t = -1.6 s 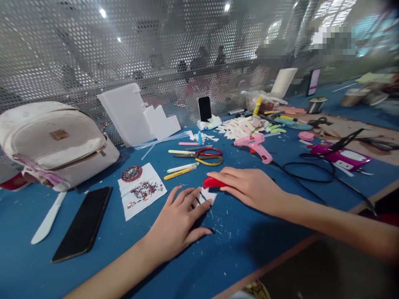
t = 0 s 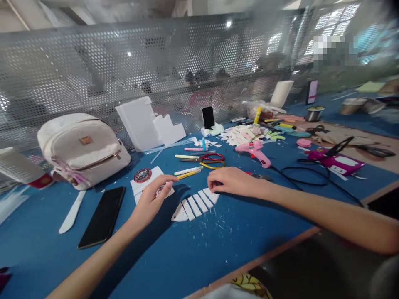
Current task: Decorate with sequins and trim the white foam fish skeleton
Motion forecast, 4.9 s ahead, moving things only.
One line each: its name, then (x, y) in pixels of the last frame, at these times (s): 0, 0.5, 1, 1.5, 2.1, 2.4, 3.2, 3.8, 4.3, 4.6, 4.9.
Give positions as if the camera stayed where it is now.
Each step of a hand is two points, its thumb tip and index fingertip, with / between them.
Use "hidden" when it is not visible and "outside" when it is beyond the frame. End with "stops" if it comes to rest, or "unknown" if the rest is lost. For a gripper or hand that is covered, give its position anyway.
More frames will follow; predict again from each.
white foam fish skeleton: (195, 205) (198, 188) (170, 165) (165, 161) (165, 161) (172, 161) (177, 165) (178, 167) (177, 167) (176, 167) (173, 171)
scissors with red and yellow handles: (203, 159) (203, 159) (203, 159) (205, 157) (206, 132) (198, 141) (199, 147) (198, 148) (198, 150) (197, 149) (200, 146)
left hand: (172, 182)/(178, 181) (199, 177)/(201, 166) (172, 149)/(173, 149) (164, 146)/(165, 148) (162, 147)/(162, 150) (167, 149)/(166, 154) (168, 152)/(171, 155) (162, 153)/(167, 155) (163, 154)/(167, 157) (170, 155)/(167, 158) (170, 161)/(168, 165)
right hand: (214, 188)/(215, 191) (198, 166)/(201, 167) (212, 158)/(211, 157) (213, 157)/(212, 156) (211, 140)/(213, 140) (202, 150)/(207, 143) (205, 154)/(212, 142) (204, 154)/(211, 144) (204, 155)/(211, 147) stops

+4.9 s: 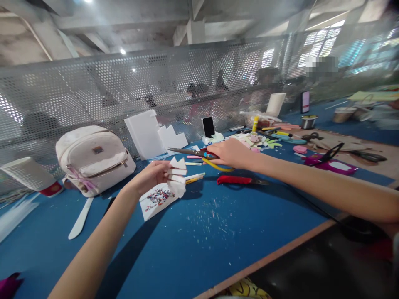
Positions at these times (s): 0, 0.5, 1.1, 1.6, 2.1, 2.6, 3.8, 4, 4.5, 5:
white foam fish skeleton: (177, 177) (189, 223) (199, 217) stops
scissors with red and yellow handles: (201, 154) (211, 158) (213, 167) (203, 183) (203, 189) (200, 193) (209, 159) stops
left hand: (175, 167)/(173, 171) (198, 202)/(199, 211) (200, 195)/(207, 192) (186, 178)/(181, 184) (179, 182)/(175, 188) (178, 189)/(172, 195) unknown
right hand: (205, 161)/(213, 156) (218, 166)/(226, 162) (221, 173)/(228, 165) (212, 190)/(217, 176) (211, 194)/(215, 181) (210, 200)/(214, 185) (208, 161)/(216, 160) (211, 163)/(213, 160) (205, 178)/(204, 179) (191, 165)/(187, 165)

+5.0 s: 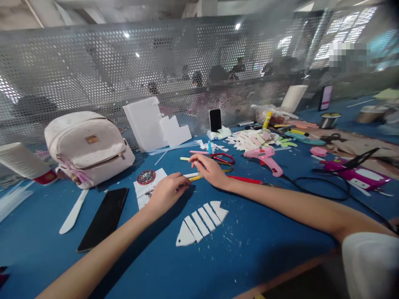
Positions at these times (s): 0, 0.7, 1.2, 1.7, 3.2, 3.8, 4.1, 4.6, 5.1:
left hand: (184, 184)/(189, 186) (194, 166)/(193, 167) (179, 173)/(180, 174) (204, 247)/(202, 216) (174, 217)/(178, 212) (170, 195)/(169, 201) (173, 184)/(172, 187) (173, 187)/(172, 186) (171, 186)/(170, 184)
right hand: (194, 162)/(190, 163) (196, 156)/(196, 155) (181, 175)/(182, 175) (179, 178)/(181, 178) (179, 176)/(181, 177) (179, 179)/(181, 180) (180, 181)/(182, 181) (183, 183)/(185, 183) (185, 183)/(189, 184)

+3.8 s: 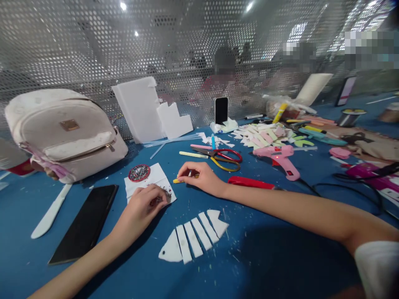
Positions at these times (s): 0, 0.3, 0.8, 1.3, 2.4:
left hand: (165, 198)/(165, 204) (170, 186)/(169, 189) (170, 189)/(168, 187) (167, 187)/(166, 185) (167, 188)/(166, 185)
right hand: (178, 179)/(179, 180) (178, 182)/(180, 182) (182, 185)/(184, 185) (184, 185)/(189, 186) (184, 188)/(189, 189)

